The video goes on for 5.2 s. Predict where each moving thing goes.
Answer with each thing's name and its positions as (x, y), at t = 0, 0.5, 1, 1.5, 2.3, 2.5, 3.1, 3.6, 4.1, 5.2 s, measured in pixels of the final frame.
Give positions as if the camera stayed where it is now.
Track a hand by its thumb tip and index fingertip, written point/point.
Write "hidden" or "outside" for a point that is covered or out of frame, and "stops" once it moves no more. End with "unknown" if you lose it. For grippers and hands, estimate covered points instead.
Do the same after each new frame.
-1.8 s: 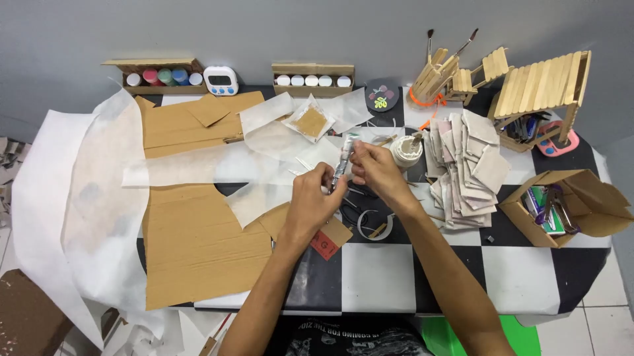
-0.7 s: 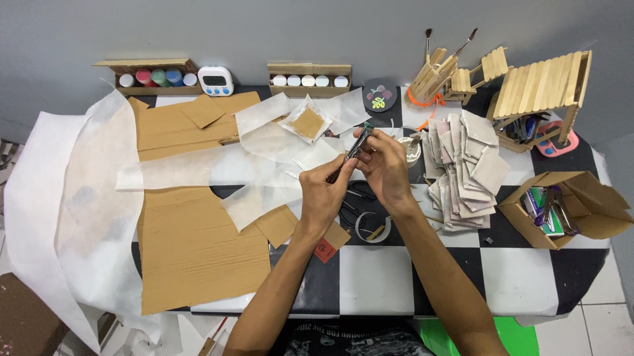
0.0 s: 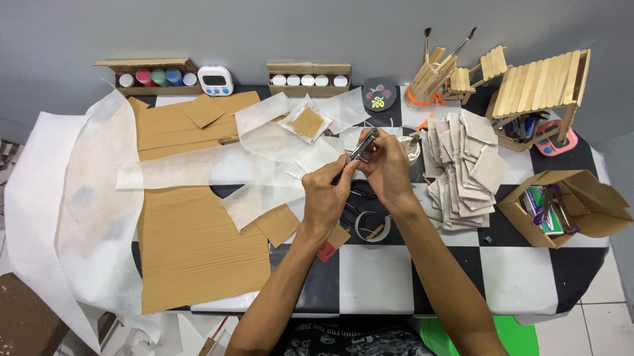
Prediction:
small green and silver stapler: (360, 150) (359, 150) (359, 151) (356, 148) (358, 150) (354, 148) (348, 149) (350, 149) (341, 159) (339, 165)
left hand: (356, 161)/(353, 156) (358, 163)/(356, 156) (361, 163)/(357, 155) (349, 158)/(350, 150) (351, 159)/(348, 152) (348, 158)/(346, 150) (344, 160)/(351, 156) (346, 160)/(349, 157) (320, 155)/(349, 180) (342, 164)/(349, 154)
right hand: (375, 139)/(360, 137) (372, 140)/(357, 138) (366, 146)/(359, 138) (358, 165)/(353, 135) (364, 149)/(359, 137) (358, 160)/(355, 140) (355, 140)/(356, 135) (355, 142)/(356, 143) (343, 152)/(344, 156) (362, 150)/(358, 148)

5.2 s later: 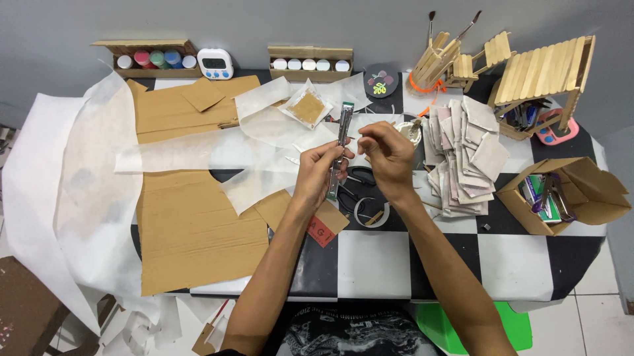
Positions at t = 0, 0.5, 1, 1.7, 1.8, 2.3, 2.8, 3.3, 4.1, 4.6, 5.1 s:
left hand: (343, 148)/(350, 139) (344, 148)/(350, 139) (348, 154)/(353, 140) (347, 154)/(353, 144) (348, 155)/(355, 146) (346, 155)/(354, 148) (347, 157)/(353, 147) (350, 159)/(356, 151) (347, 157)/(355, 141) (338, 149)/(352, 143) (354, 163)/(358, 144)
right hand: (364, 133)/(360, 131) (357, 137)/(353, 133) (353, 143)/(346, 139) (351, 144)/(345, 137) (351, 144)/(346, 136) (355, 142)/(350, 138) (352, 144)/(346, 142) (351, 143)/(348, 138) (350, 148)/(346, 147) stops

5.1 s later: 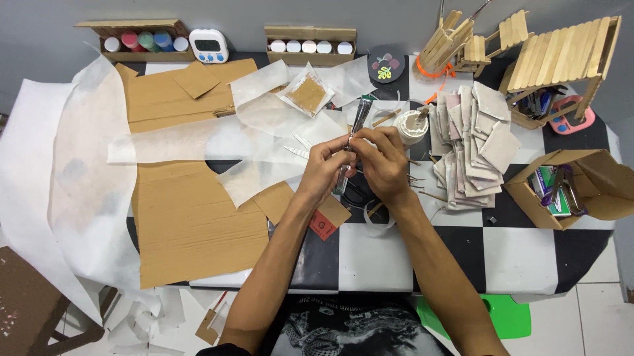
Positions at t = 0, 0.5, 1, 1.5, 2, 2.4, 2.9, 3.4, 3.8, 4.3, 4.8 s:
right hand: (355, 140)/(349, 141) (357, 138)/(351, 139) (357, 139)/(353, 142) (354, 139)/(353, 135) (357, 137)/(354, 135) (357, 139)/(353, 137) (356, 140)/(353, 138) (356, 140)/(352, 138) (357, 141)/(353, 139) (360, 135)/(357, 133) (371, 133)/(365, 130)

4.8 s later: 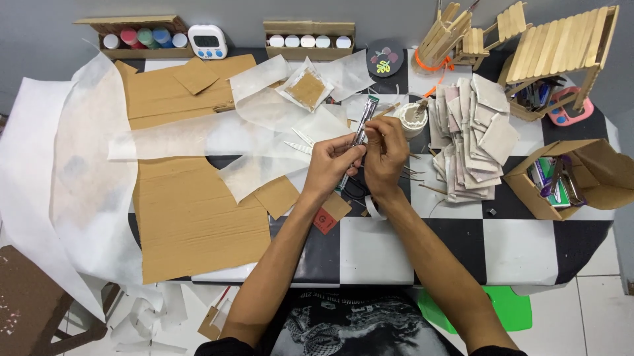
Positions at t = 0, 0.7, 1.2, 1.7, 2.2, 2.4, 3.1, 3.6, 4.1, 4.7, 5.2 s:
left hand: (365, 150)/(364, 134) (367, 152)/(367, 136) (366, 151)/(365, 134) (364, 148)/(359, 129) (357, 147)/(354, 129) (356, 145)/(357, 130) (353, 144)/(361, 123) (355, 148)/(359, 126) (348, 152)/(362, 129) (350, 155)/(359, 131) (353, 158)/(363, 142)
right hand: (371, 124)/(365, 121) (380, 122)/(372, 118) (376, 123)/(369, 122) (368, 124)/(366, 122) (360, 126)/(358, 123) (361, 125)/(359, 121) (361, 129)/(359, 124) (357, 132)/(355, 129) (376, 128)/(377, 119) (357, 142)/(353, 135) (357, 142)/(359, 137)

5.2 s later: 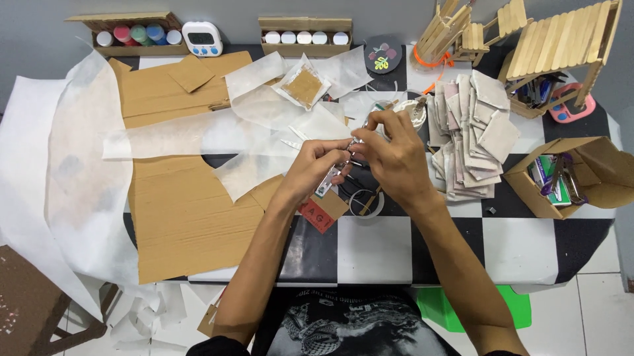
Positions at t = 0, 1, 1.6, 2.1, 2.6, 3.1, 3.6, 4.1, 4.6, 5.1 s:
left hand: (349, 156)/(359, 140) (343, 144)/(346, 142) (347, 146)/(352, 139) (349, 147)/(352, 140) (349, 147)/(352, 139) (347, 149)/(351, 142) stops
right hand: (353, 140)/(355, 135) (364, 141)/(363, 140) (357, 145)/(352, 142) (361, 146)/(351, 142) (355, 149)/(351, 149) (352, 158)/(348, 150) (359, 151)/(349, 148) (359, 151)/(354, 147) (362, 153)/(353, 152) (361, 153)/(353, 153)

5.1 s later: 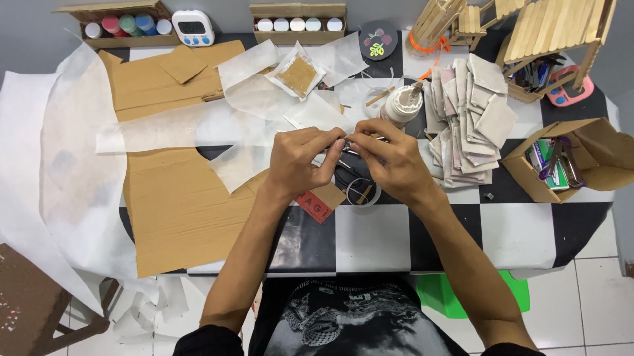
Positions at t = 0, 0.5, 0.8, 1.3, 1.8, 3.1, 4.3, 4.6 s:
left hand: (343, 139)/(346, 133) (347, 142)/(350, 135) (347, 144)/(351, 137) (348, 144)/(351, 139) (347, 142)/(350, 137) (334, 143)/(330, 143) (351, 153)/(355, 124) (344, 131)/(359, 129)
right hand: (356, 141)/(348, 141) (356, 143)/(349, 140) (356, 148)/(348, 144) (354, 150)/(348, 147) (368, 139)/(359, 137) (397, 110)/(389, 96) (371, 127)/(353, 112) (363, 133)/(346, 128)

